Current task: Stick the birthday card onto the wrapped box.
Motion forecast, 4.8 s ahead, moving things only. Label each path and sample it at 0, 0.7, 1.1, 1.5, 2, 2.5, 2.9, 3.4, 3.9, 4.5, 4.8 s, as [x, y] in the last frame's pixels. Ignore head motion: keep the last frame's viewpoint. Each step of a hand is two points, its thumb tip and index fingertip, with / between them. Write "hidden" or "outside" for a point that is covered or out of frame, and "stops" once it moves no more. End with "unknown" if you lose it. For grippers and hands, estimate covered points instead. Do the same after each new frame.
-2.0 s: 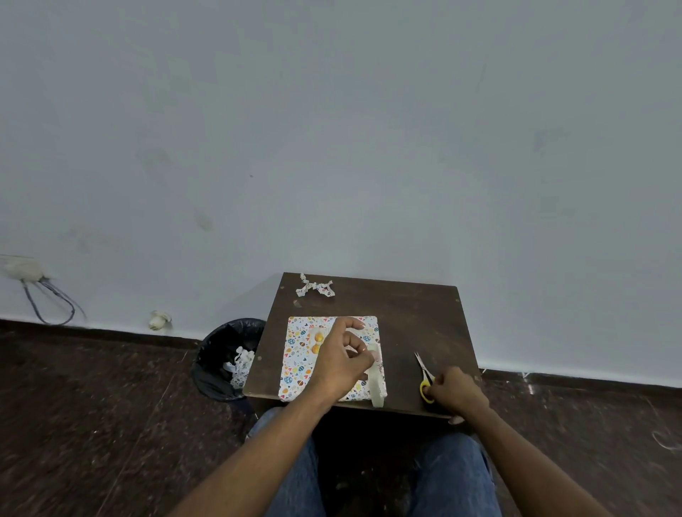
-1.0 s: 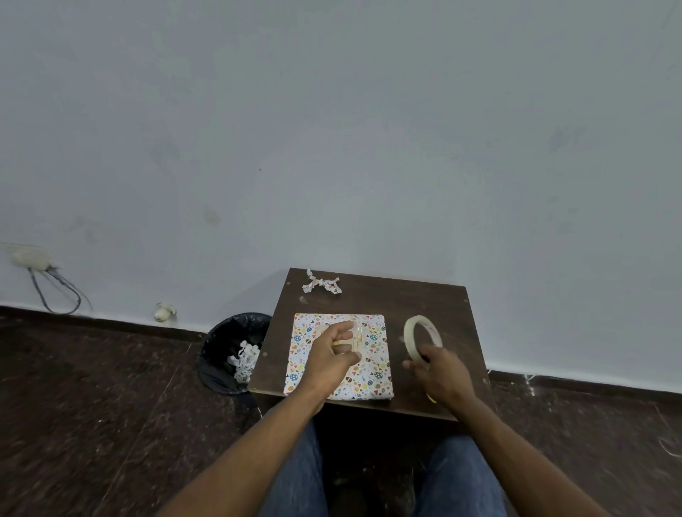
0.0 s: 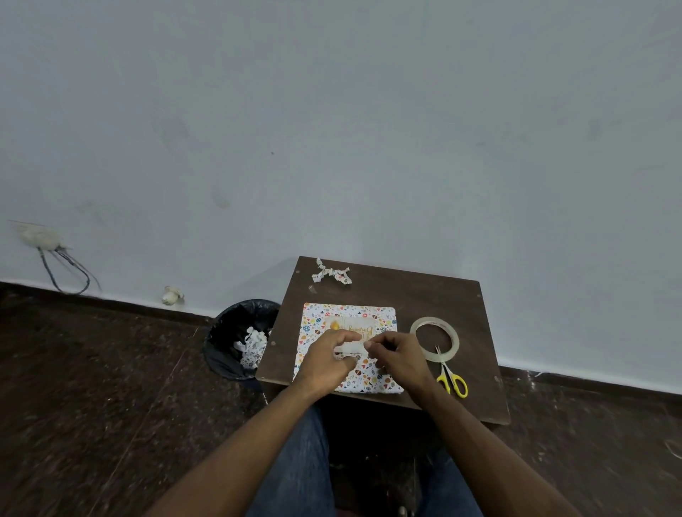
patterned gift box with birthday card: [347, 346] [347, 346] [347, 346] [347, 346] [347, 346] [349, 349] [340, 350] [347, 346] [348, 360] [368, 340] [420, 288]
strip of clear tape: [357, 343] [330, 350] [330, 349] [329, 351] [331, 355] hidden hidden hidden hidden hidden hidden
left hand: [352, 359]/[362, 337] [313, 368]/[329, 345] [313, 366]/[326, 345] [317, 367]/[328, 347] [320, 367]/[330, 349] [310, 361]/[316, 341] [325, 377]/[299, 363] [317, 344]/[293, 334] [313, 328]/[300, 307] [324, 330]/[313, 346] [382, 288]/[381, 293]
right hand: [367, 343]/[368, 353] [337, 359]/[339, 360] [334, 351]/[335, 359] [332, 350]/[336, 363] [335, 359]/[345, 366] [393, 365]/[400, 365] [392, 356]/[391, 347] [365, 373]/[374, 354] [397, 376]/[403, 377] [400, 347]/[409, 337] [454, 286]/[456, 288]

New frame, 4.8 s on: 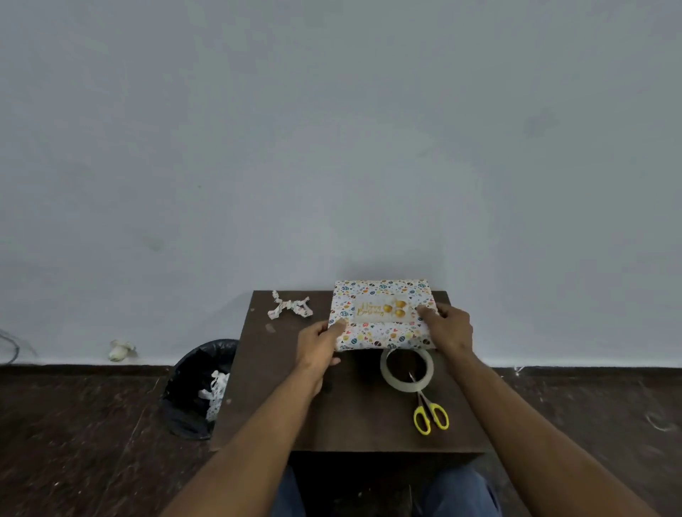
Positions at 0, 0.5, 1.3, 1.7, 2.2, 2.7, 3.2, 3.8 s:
roll of clear tape: [407, 368] [407, 368] [391, 377] [410, 357] [376, 366] [387, 381] [516, 424] [565, 484]
yellow-handled scissors: [426, 408] [426, 408] [426, 408] [418, 408] [431, 371] [436, 405] [536, 473] outside
left hand: [343, 320]/[342, 324] [351, 315]/[348, 313] [400, 394]/[403, 382] [412, 364]/[416, 366] [379, 396]/[382, 391] [383, 407]/[387, 405] [453, 462]/[462, 430] outside/[496, 509]
right hand: [419, 306]/[422, 306] [417, 301]/[419, 298] [427, 386]/[434, 386] [416, 418]/[427, 393] [430, 377]/[421, 340] [415, 361]/[420, 368] [531, 426]/[534, 447] [585, 477]/[589, 508]

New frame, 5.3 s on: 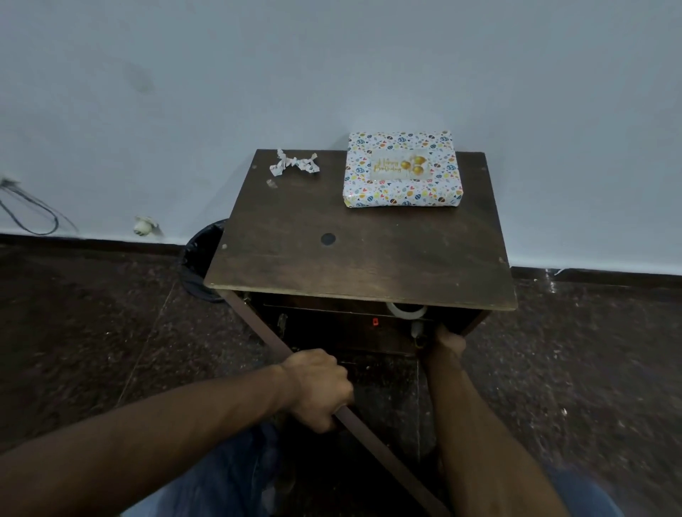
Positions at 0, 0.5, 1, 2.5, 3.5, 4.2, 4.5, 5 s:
crumpled wrapping paper scrap: [294, 163] [294, 163] [294, 163] [294, 163] [288, 168] [237, 173] [220, 190] [225, 188]
brown wooden cabinet door: [330, 405] [330, 401] [332, 399] [343, 324] hidden hidden hidden hidden
left hand: [333, 416]/[328, 405] [345, 425]/[326, 403] [339, 418]/[327, 399] [344, 303]/[354, 252] [283, 167]/[286, 167] [238, 171]/[242, 164] [218, 186]/[220, 183] [227, 187]/[228, 177]

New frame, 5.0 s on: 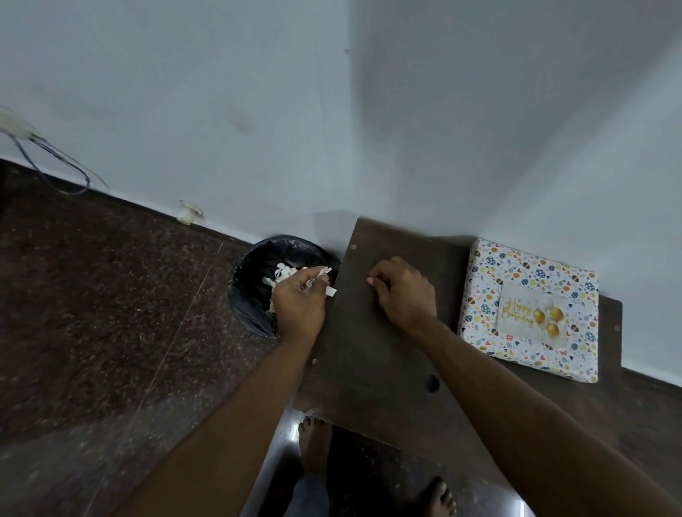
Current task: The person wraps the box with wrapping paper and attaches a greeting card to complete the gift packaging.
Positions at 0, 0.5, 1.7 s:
crumpled wrapping paper scrap: [321, 279] [319, 283] [280, 281]
left hand: [322, 276]/[327, 267] [322, 279]/[323, 271] [274, 268]/[275, 262]
right hand: [372, 276]/[371, 277] [384, 286]/[382, 289] [312, 268]/[314, 272]

